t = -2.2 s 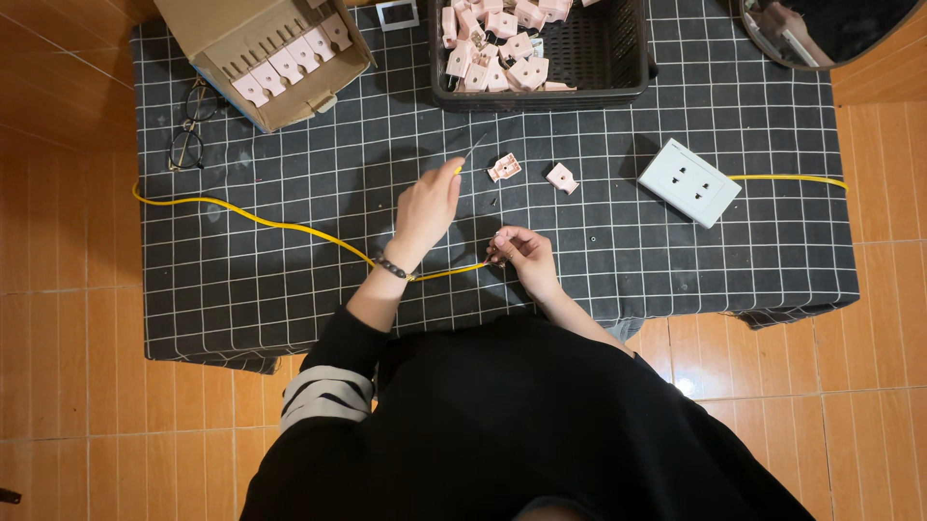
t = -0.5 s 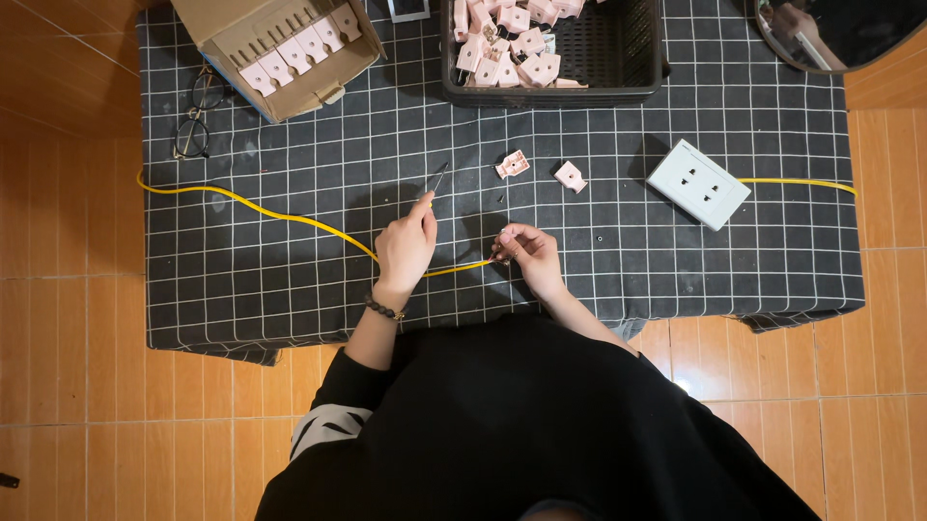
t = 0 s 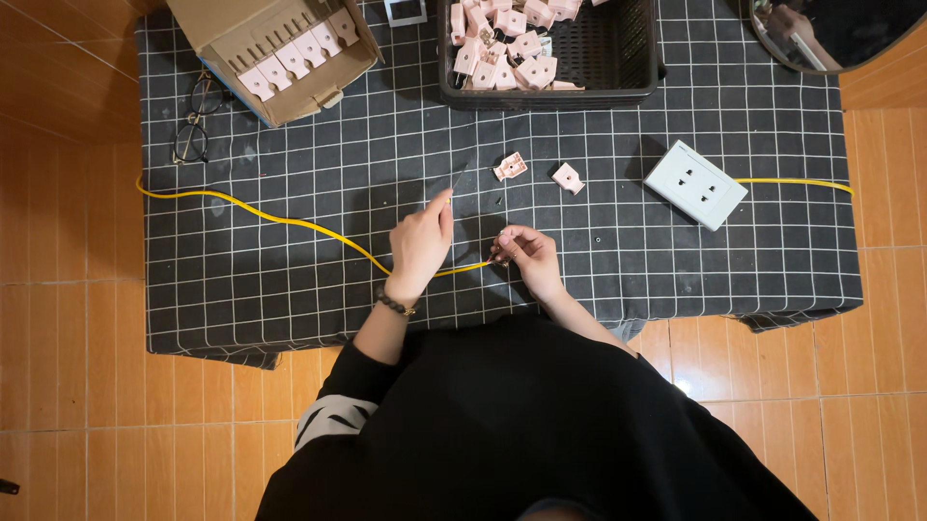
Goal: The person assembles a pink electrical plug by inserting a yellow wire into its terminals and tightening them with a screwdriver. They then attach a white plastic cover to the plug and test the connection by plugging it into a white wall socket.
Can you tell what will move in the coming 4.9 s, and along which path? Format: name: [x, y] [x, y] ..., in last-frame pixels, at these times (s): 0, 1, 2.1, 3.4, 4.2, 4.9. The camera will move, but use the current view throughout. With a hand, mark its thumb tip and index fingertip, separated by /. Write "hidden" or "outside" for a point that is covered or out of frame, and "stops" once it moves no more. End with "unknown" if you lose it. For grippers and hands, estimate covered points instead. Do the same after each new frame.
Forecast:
yellow-handled screwdriver: [449, 190] [411, 183] stops
pink plug shell half: [568, 178] [568, 178] [564, 179] [534, 206] [513, 210] [512, 214]
left hand: [448, 209]/[452, 195] [408, 200]/[402, 182] [482, 271]/[489, 261] [487, 248]/[493, 232] [479, 245]/[501, 220] [479, 249]/[504, 225]
right hand: [500, 236]/[499, 235] [500, 234]/[499, 234] [555, 184]/[574, 171] [529, 207]/[515, 203] [514, 221]/[501, 197] [513, 207]/[500, 203]

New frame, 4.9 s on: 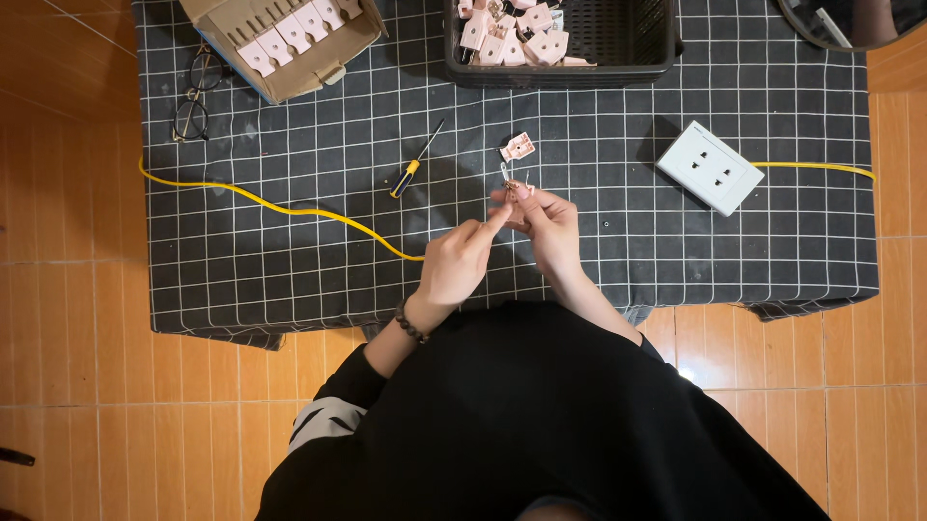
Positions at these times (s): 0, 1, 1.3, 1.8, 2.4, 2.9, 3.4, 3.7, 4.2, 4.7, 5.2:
right hand: [520, 188]/[506, 184] [508, 199]/[507, 184] [508, 199]/[506, 185] [510, 199]/[505, 188] [506, 201]/[507, 188] [523, 200]/[514, 193] [516, 207]/[508, 188] [527, 203]/[510, 191] [526, 197]/[506, 193] [516, 199]/[505, 193] [525, 192]/[507, 188]

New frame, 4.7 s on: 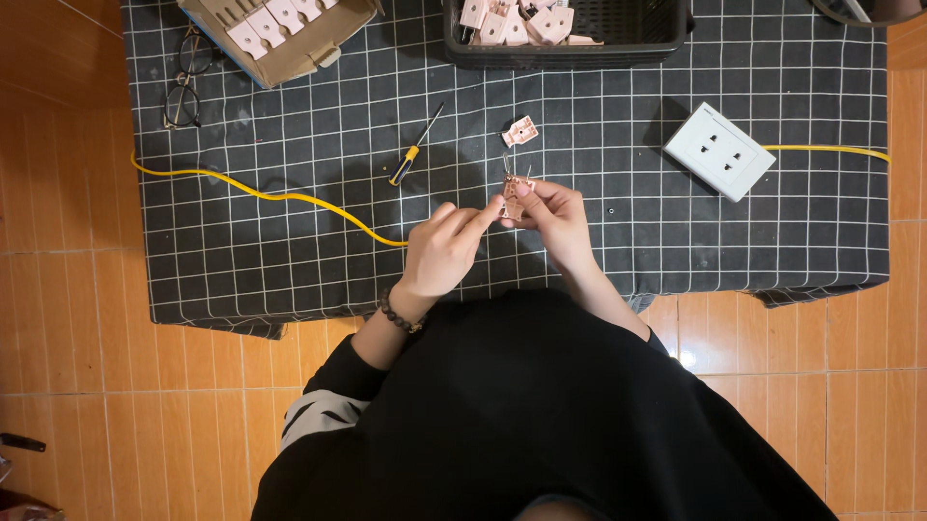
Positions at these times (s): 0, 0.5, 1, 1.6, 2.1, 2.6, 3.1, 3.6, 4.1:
pink plug shell half: [517, 197] [519, 195] [522, 189] [520, 194] [508, 217] [509, 216] [509, 224] stops
left hand: [477, 220]/[503, 200] [483, 224]/[506, 203] [499, 238]/[521, 214] [499, 248]/[520, 218] [509, 198]/[516, 181] [509, 190]/[520, 178] [490, 205]/[496, 212] [493, 209]/[497, 218] [498, 208]/[504, 212]
right hand: [518, 186]/[506, 180] [527, 179]/[509, 175] [536, 175]/[511, 170] [529, 179]/[507, 176] [509, 206]/[492, 196] [512, 204]/[490, 209] [514, 205]/[489, 206] [504, 224]/[484, 221] [503, 227]/[487, 227]

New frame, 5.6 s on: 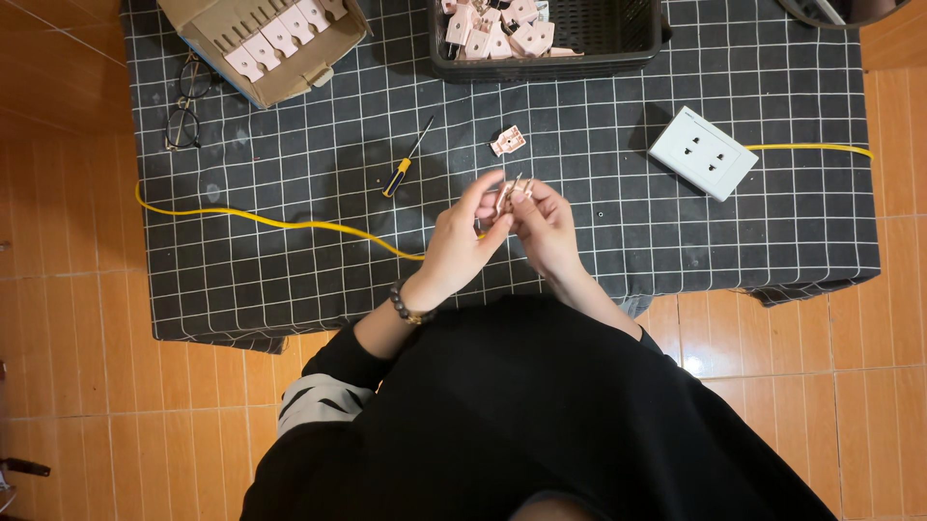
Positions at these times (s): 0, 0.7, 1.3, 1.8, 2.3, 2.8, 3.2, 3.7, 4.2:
left hand: [507, 220]/[501, 169] [504, 211]/[507, 204] [500, 211]/[510, 210] [491, 219]/[479, 207] [490, 220]/[483, 211] [490, 219]/[493, 218] [488, 218]/[489, 220] [491, 153]/[498, 146] [494, 152]/[505, 127]

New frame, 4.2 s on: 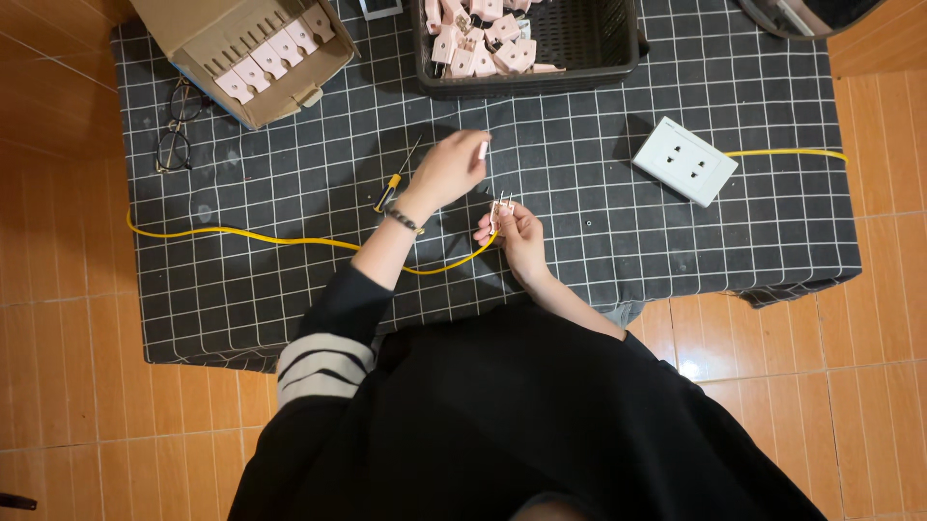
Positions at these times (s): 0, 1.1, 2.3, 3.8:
pink plug shell half: [482, 149] [480, 208] [498, 213] [496, 213]
left hand: [482, 166]/[492, 142] [481, 231]/[492, 189] [496, 240]/[502, 216] [482, 192]/[484, 188]
right hand: [504, 206]/[490, 203] [491, 204]/[481, 192] [500, 235]/[488, 194] [483, 218]/[484, 217]

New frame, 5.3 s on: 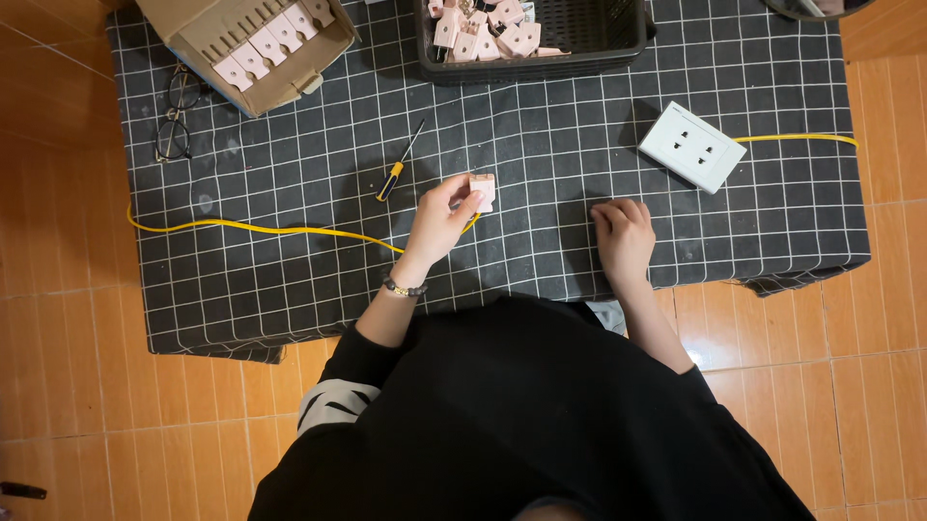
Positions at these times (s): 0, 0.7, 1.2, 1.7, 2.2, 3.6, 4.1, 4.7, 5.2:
right hand: [593, 210]/[596, 211] [492, 181]/[487, 186] [489, 188]/[482, 187] [472, 205]/[475, 192] [473, 202]/[474, 192] [481, 200]/[481, 185] [497, 196]/[483, 192] [489, 198]/[482, 196] [497, 197]/[486, 191]

